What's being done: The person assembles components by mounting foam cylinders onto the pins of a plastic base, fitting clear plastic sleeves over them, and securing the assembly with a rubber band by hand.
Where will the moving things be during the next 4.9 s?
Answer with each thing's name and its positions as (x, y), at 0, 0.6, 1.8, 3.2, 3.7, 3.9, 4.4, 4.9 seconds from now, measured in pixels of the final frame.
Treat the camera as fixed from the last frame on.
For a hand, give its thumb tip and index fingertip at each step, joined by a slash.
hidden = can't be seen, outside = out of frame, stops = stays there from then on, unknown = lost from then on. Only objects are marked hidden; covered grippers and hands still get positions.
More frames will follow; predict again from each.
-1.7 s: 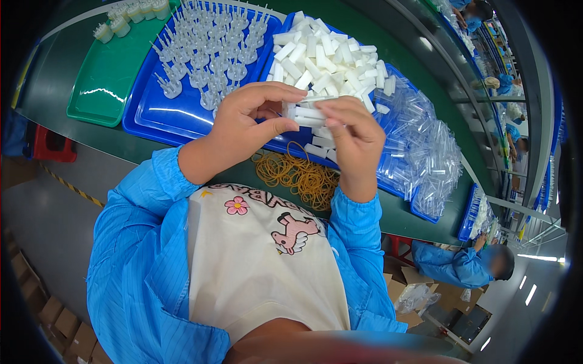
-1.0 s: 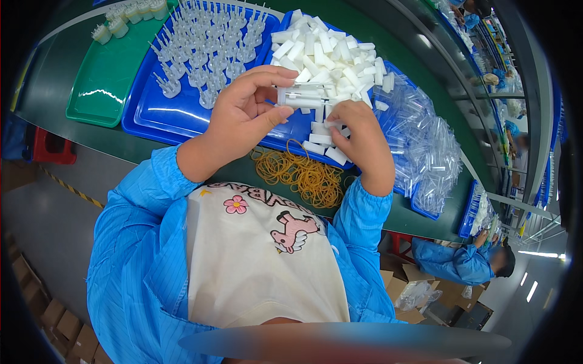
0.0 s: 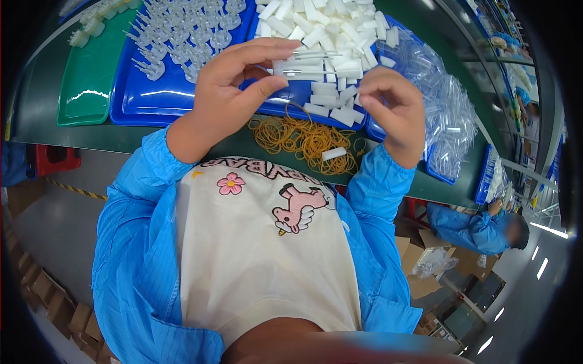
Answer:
plastic base with pins: (290, 66) (251, 122) (250, 168) (223, 165) (211, 159) (213, 157) (224, 165) (224, 165)
white foam cylinder: (305, 75) (263, 131) (261, 177) hidden hidden hidden hidden hidden
white foam cylinder: (333, 154) (350, 142) (314, 162) (231, 168) (218, 160) (219, 155) (230, 160) (230, 160)
white foam cylinder: hidden hidden hidden (326, 94) (357, 83) (352, 113) (276, 156) (276, 155)
left hand: (280, 81)/(289, 57) (241, 137)/(243, 111) (242, 181)/(244, 164) (216, 177)/(217, 150) (207, 171)/(205, 144) (208, 167)/(205, 142) (214, 171)/(216, 149) (217, 172)/(215, 151)
right hand: (363, 102)/(365, 93) (351, 143)/(347, 134) (324, 161)/(328, 146) (336, 99)/(337, 87) (353, 89)/(361, 75) (346, 117)/(356, 103) (285, 152)/(283, 146) (284, 155)/(279, 149)

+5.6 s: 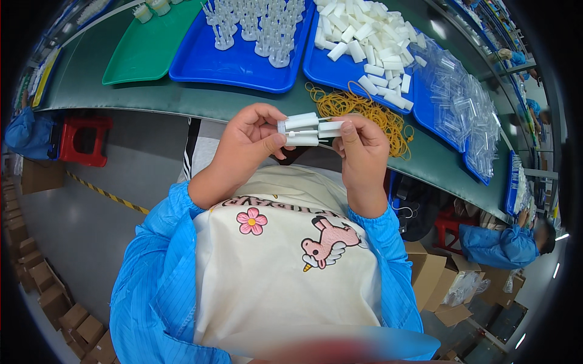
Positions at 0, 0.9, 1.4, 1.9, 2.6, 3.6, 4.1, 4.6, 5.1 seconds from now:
plastic base with pins: (291, 130) (295, 133) (281, 127) (267, 117) (280, 120) (292, 131) (290, 130) (288, 127) (293, 131)
white foam cylinder: (332, 129) (307, 134) (289, 130) (277, 117) hidden hidden hidden hidden hidden
white foam cylinder: hidden hidden hidden (370, 77) (358, 114) (305, 129) (299, 127) (295, 129) (302, 126)
left hand: (284, 138)/(282, 118) (289, 144)/(286, 122) (277, 140)/(277, 117) (264, 131)/(264, 102) (271, 135)/(275, 108) (281, 142)/(291, 117) (280, 143)/(284, 119) (280, 135)/(284, 114) (285, 142)/(289, 119)
right hand: (344, 124)/(335, 124) (321, 136)/(323, 133) (379, 86)/(382, 78) (375, 83)/(376, 76) (365, 117)/(372, 98) (317, 141)/(323, 128) (335, 134)/(335, 129) (438, 101)/(440, 90) (408, 114)/(404, 98)

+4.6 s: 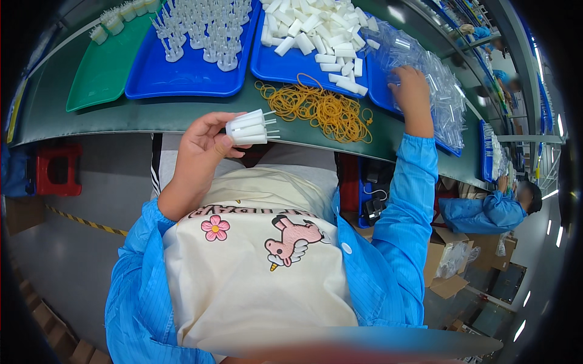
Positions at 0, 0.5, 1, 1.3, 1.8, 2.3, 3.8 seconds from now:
plastic base with pins: (240, 129) (245, 132) (249, 141) (247, 141) (250, 145) (244, 149) (246, 153)
clear plastic sleeve: hidden (356, 88) (301, 133) (295, 134) (295, 135) (284, 144) (272, 143)
left hand: (234, 139)/(235, 117) (239, 144)/(240, 121) (244, 156)/(250, 130) (243, 159)/(248, 132) (244, 163)/(255, 139) (244, 162)/(253, 142) (249, 175)/(247, 142)
right hand: (396, 81)/(397, 70) (362, 97)/(356, 82) (303, 140)/(305, 122) (298, 143)/(301, 125) (295, 147)/(305, 130) (285, 156)/(293, 137) (271, 149)/(285, 128)

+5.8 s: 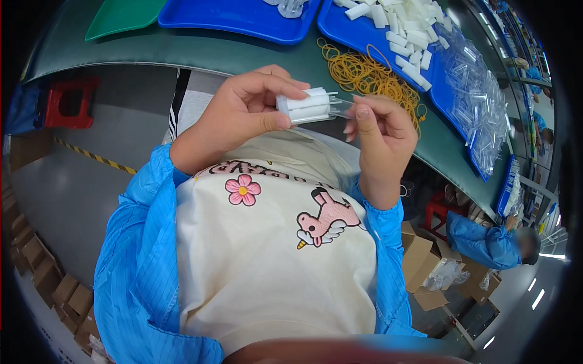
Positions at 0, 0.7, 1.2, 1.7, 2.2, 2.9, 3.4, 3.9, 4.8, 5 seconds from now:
plastic base with pins: (294, 107) (295, 111) (294, 110) (286, 111) (281, 118) (272, 79) (282, 94) (288, 109) (287, 115) (281, 118)
clear plastic sleeve: (341, 109) (330, 114) (328, 103) (309, 115) (297, 125) (277, 82) (292, 101) (300, 119) (302, 125) (294, 129)
clear plastic sleeve: hidden hidden hidden hidden hidden hidden (446, 87) (364, 104) (342, 115) (324, 116)
left hand: (290, 126)/(304, 98) (291, 134)/(305, 108) (287, 134)/(298, 103) (263, 104)/(290, 92) (254, 103)/(290, 100) (250, 77)/(272, 49) (259, 97)/(280, 72) (270, 121)/(286, 91) (281, 139)/(297, 104) (275, 143)/(292, 110)
right hand: (361, 108)/(357, 99) (350, 107)/(353, 102) (331, 111)/(357, 88) (330, 123)/(337, 109) (318, 138)/(326, 128) (460, 89)/(465, 83) (442, 88)/(444, 76) (381, 110)/(388, 97) (349, 120)/(360, 109) (341, 121)/(350, 110)

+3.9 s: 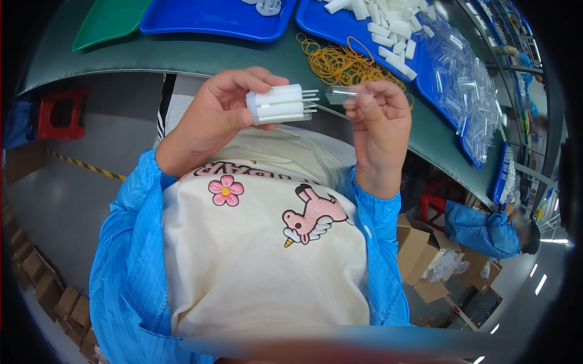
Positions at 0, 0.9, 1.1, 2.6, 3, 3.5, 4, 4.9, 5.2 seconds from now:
plastic base with pins: (268, 106) (268, 111) (262, 115) (245, 79) (253, 88) (253, 86) (261, 92) (266, 104) (255, 115)
clear plastic sleeve: (347, 96) (325, 108) (307, 111) (254, 77) (261, 91) (264, 94) (275, 102) hidden hidden
clear plastic sleeve: hidden hidden hidden hidden hidden (448, 45) (340, 89) (316, 102) (305, 114)
left hand: (250, 118)/(266, 88) (262, 136)/(278, 100) (257, 140)/(274, 106) (232, 93)/(237, 55) (235, 88)/(254, 60) (235, 99)/(242, 74) (242, 99)/(259, 75) (260, 123)/(276, 88) (249, 135)/(269, 110)
right hand: (365, 101)/(371, 87) (333, 113)/(343, 102) (325, 115)/(333, 103) (420, 38)/(432, 30) (431, 43)/(429, 37) (437, 44)/(445, 40) (357, 98)/(358, 78) (323, 117)/(331, 98) (315, 121)/(319, 102)

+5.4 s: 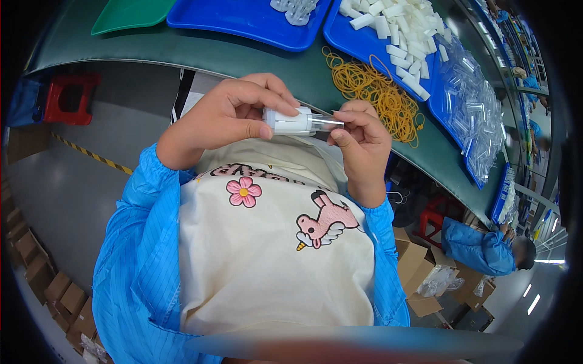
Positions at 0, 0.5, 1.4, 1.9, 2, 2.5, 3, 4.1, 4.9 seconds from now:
plastic base with pins: (281, 121) (293, 119) (289, 129) (289, 132) (291, 134) (264, 76) (256, 72) (288, 109) (279, 118)
clear plastic sleeve: (325, 124) (322, 114) (303, 131) (302, 135) (304, 136) (270, 78) (265, 74) hidden hidden
clear plastic sleeve: hidden hidden hidden hidden hidden hidden (453, 94) (337, 112) (319, 123)
left hand: (276, 139)/(295, 115) (290, 143)/(302, 114) (272, 138)/(289, 119) (270, 141)/(286, 122) (270, 140)/(289, 120) (248, 84)/(263, 40) (242, 85)/(262, 45) (283, 125)/(299, 93) (274, 135)/(292, 114)
right hand: (330, 134)/(335, 115) (321, 122)/(341, 99) (318, 148)/(327, 130) (314, 151)/(325, 137) (319, 151)/(331, 137) (454, 101)/(462, 95) (448, 100)/(455, 89) (350, 123)/(361, 107) (326, 133)/(337, 117)

